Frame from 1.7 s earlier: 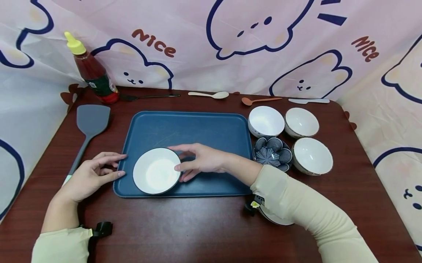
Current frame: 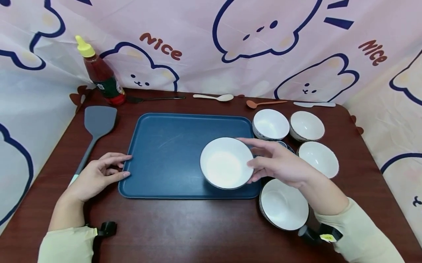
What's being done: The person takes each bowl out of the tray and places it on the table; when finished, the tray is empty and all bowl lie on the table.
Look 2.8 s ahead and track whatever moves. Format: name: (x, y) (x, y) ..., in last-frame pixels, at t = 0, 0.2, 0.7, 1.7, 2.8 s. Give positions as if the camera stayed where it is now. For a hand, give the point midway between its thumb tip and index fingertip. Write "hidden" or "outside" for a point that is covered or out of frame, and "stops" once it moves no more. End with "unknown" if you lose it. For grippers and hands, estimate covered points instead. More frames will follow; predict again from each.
white bowl with dark rim: (227, 163) (242, 166) (274, 172) (338, 189) (334, 204)
right hand: (237, 152) (252, 154) (285, 160) (347, 177) (344, 193)

